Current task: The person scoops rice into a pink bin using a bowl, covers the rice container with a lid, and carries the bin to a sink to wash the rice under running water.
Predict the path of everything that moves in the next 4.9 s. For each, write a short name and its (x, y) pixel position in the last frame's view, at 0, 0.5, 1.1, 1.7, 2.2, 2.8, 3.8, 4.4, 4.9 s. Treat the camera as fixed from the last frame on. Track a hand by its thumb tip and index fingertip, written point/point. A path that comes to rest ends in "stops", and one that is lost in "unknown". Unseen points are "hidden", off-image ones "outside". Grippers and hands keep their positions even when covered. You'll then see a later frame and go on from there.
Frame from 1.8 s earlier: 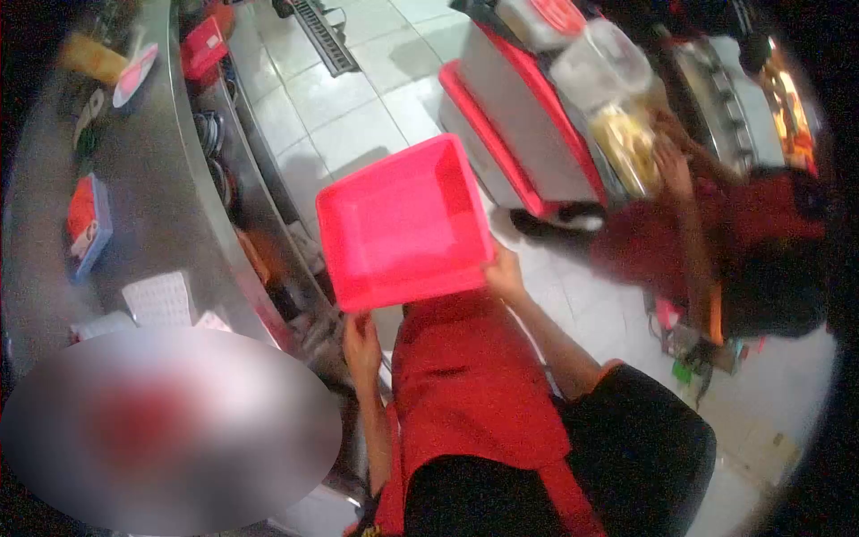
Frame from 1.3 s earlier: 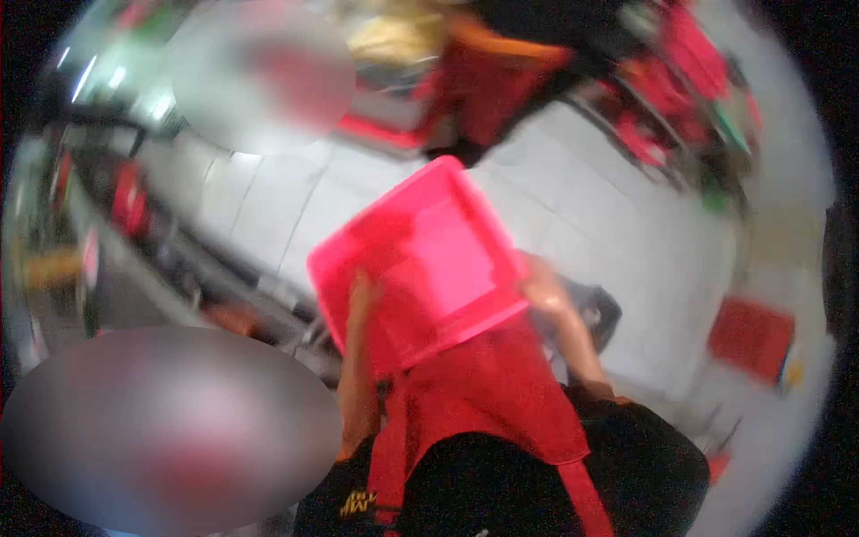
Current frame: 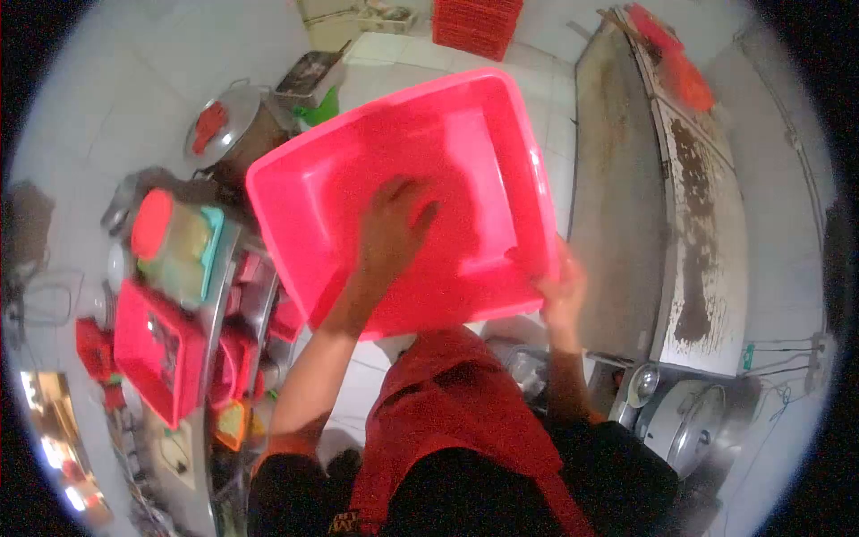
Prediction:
pink rectangular plastic bin: (409, 208) (405, 33) outside outside outside outside outside (171, 21) (145, 45)
left hand: (432, 203)/(427, 180) (435, 31)/(434, 26) outside (358, 55)/(355, 57) (343, 14)/(342, 18) (322, 11)/(323, 11) (242, 20)/(246, 22) (174, 39)/(178, 42) (153, 42)/(154, 47)
right hand: (537, 276)/(544, 226) (500, 64)/(495, 36) outside outside outside outside outside (181, 4)/(178, 6) (153, 28)/(150, 31)

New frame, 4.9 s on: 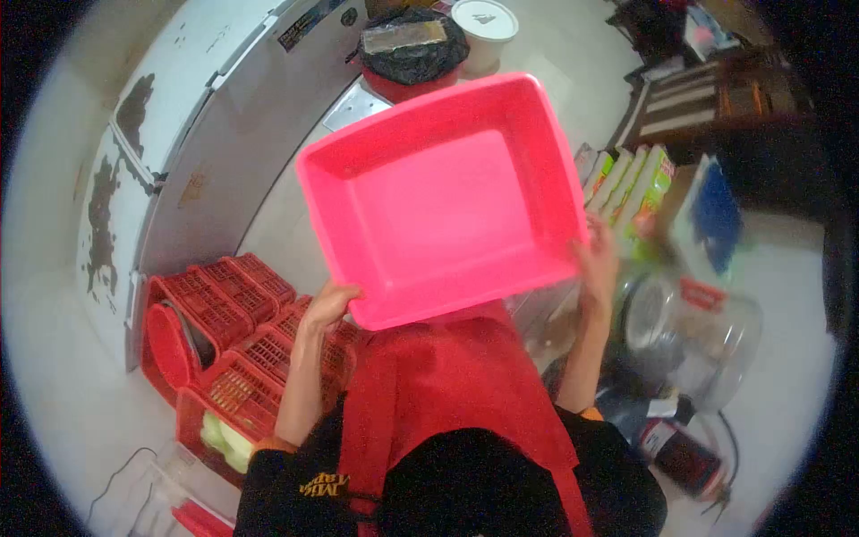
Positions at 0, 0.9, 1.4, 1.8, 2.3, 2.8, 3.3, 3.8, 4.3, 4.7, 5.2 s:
pink rectangular plastic bin: (440, 201) (416, 102) (413, 95) (408, 107) (330, 174) (326, 170) (326, 145) (322, 161) (338, 144) stops
green weighing scale with metal tray: (356, 110) (356, 110) (356, 110) (356, 110) (356, 110) (356, 110) (356, 110) (377, 120) (376, 143) (375, 163) (378, 156)
left hand: (366, 289)/(369, 272) (439, 216)/(427, 199) (450, 202)/(441, 187) (425, 216)/(415, 203) (359, 284)/(342, 275) (344, 272)/(332, 265) (329, 205)/(320, 204) (341, 214)/(335, 209) (346, 194)/(339, 189) (336, 194)/(334, 189) (332, 198)/(331, 194)
right hand: (572, 242)/(583, 210) (500, 79)/(504, 80) (483, 78)/(486, 79) (493, 66)/(496, 68) (525, 155)/(530, 146) (516, 216)/(520, 216) (414, 146)/(416, 147) (384, 120)/(383, 119) (376, 128)/(370, 129) (384, 142)/(381, 141) (427, 76)/(423, 60)

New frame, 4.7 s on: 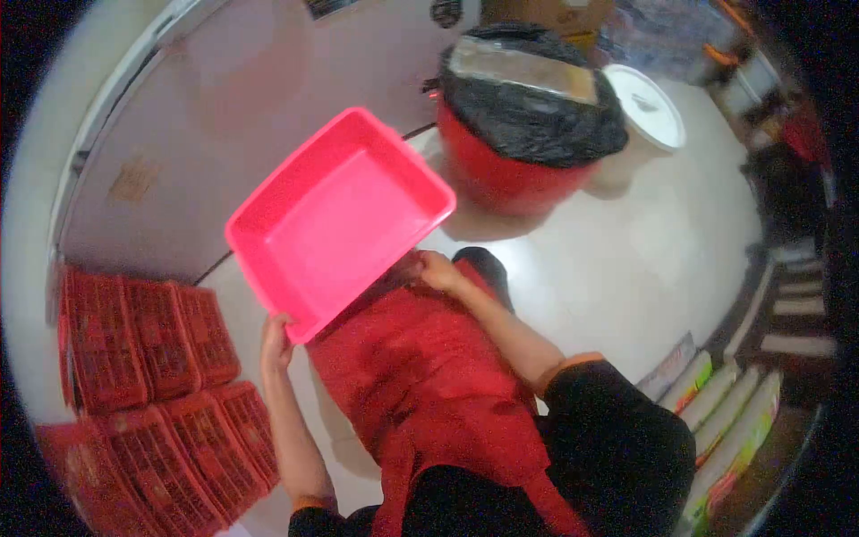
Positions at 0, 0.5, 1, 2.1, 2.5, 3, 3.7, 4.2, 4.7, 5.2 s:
green weighing scale with metal tray: (392, 278) (405, 261) stops
lid wrapped in black plastic: (530, 94) (531, 88) (543, 70) (658, 116) (654, 104) stops
large round red rice container: (513, 164) (513, 164) (513, 164) (513, 164) (540, 109) (530, 117) (540, 149) (533, 142) stops
small steel bowl: hidden hidden hidden (521, 114) (521, 114) (521, 114) (521, 114) (523, 149) (550, 114) (542, 139)
left hand: (291, 313)/(292, 302) (289, 312)/(291, 304) (261, 335)/(277, 326) (320, 388)/(333, 387) (368, 332)/(379, 332) (387, 338)/(398, 335) (386, 347)/(394, 343) (375, 408)/(383, 400) (383, 403)/(393, 395) (380, 400)/(389, 392)
right hand: (415, 253)/(412, 248) (542, 159)/(547, 123) (575, 112)/(574, 89) (630, 127)/(635, 107) (534, 131)/(542, 141) (527, 135)/(532, 142) (531, 180)/(540, 186) (546, 148)/(554, 148) (564, 108)/(573, 100) (557, 133)/(558, 118)

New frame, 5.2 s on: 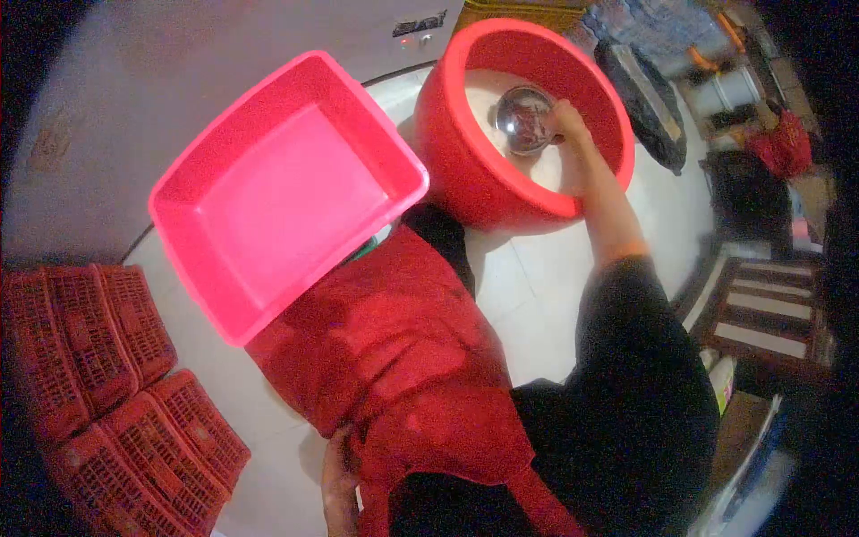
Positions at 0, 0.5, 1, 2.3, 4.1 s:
small steel bowl: (525, 119) (544, 100) (520, 136) (517, 96) (492, 18)
right hand: (546, 118)/(547, 101) (553, 104)/(563, 80) (528, 141)/(523, 138) (543, 104)/(532, 103) (530, 34)/(535, 0)

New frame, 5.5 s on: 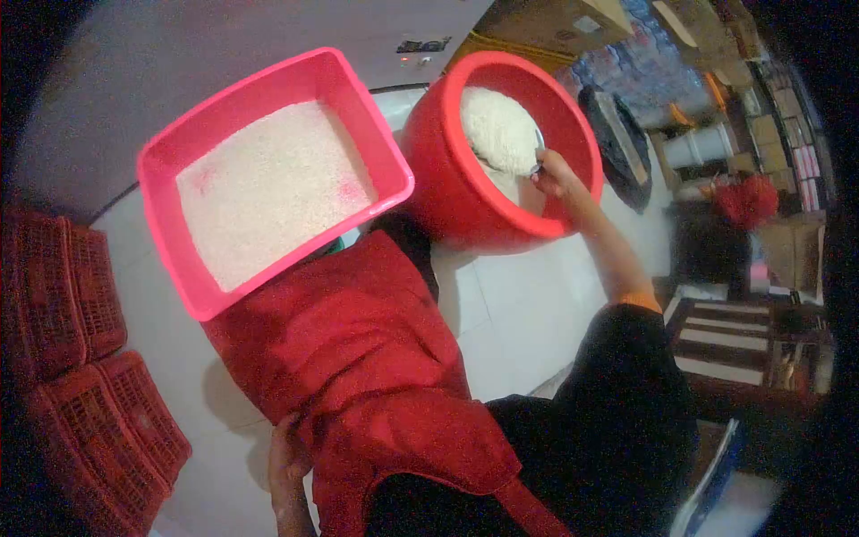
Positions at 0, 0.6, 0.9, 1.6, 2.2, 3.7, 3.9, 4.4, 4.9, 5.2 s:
small steel bowl: (502, 133) (458, 85) (318, 61) (539, 146) (493, 187) (415, 88) (328, 80) (525, 99) (488, 150) (474, 168)
right hand: (527, 147)/(516, 149) (504, 99)/(488, 90) (377, 70)/(371, 29) (551, 141)/(557, 130) (492, 191)/(495, 194) (467, 86)/(457, 67) (390, 69)/(379, 38) (554, 100)/(554, 87) (497, 151)/(495, 145) (479, 170)/(481, 174)

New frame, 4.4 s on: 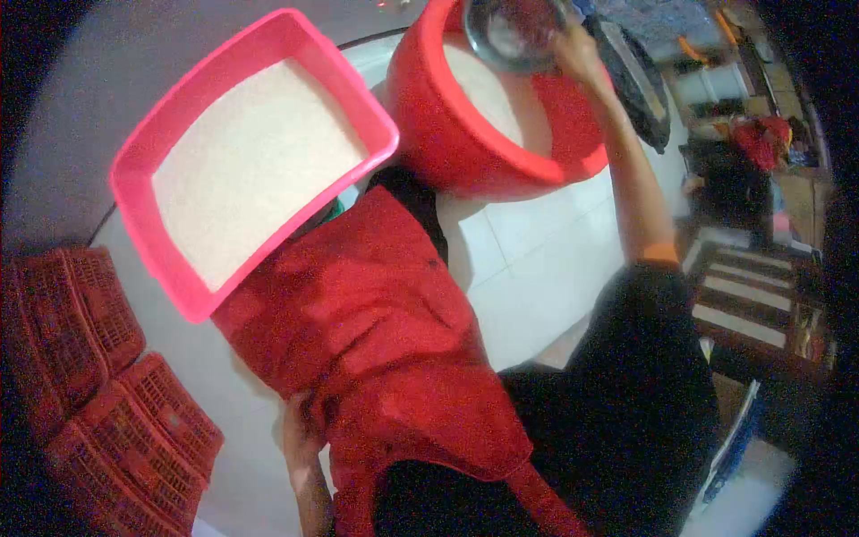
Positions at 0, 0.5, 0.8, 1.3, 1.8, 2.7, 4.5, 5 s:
small steel bowl: (515, 30) (478, 90) (468, 111) (473, 66) (514, 57) hidden hidden (504, 72)
right hand: (549, 28)/(548, 14) (489, 90)/(486, 84) (473, 112)/(476, 116) (494, 76)/(484, 77) (554, 83)/(545, 77) (270, 43)/(261, 19) unknown

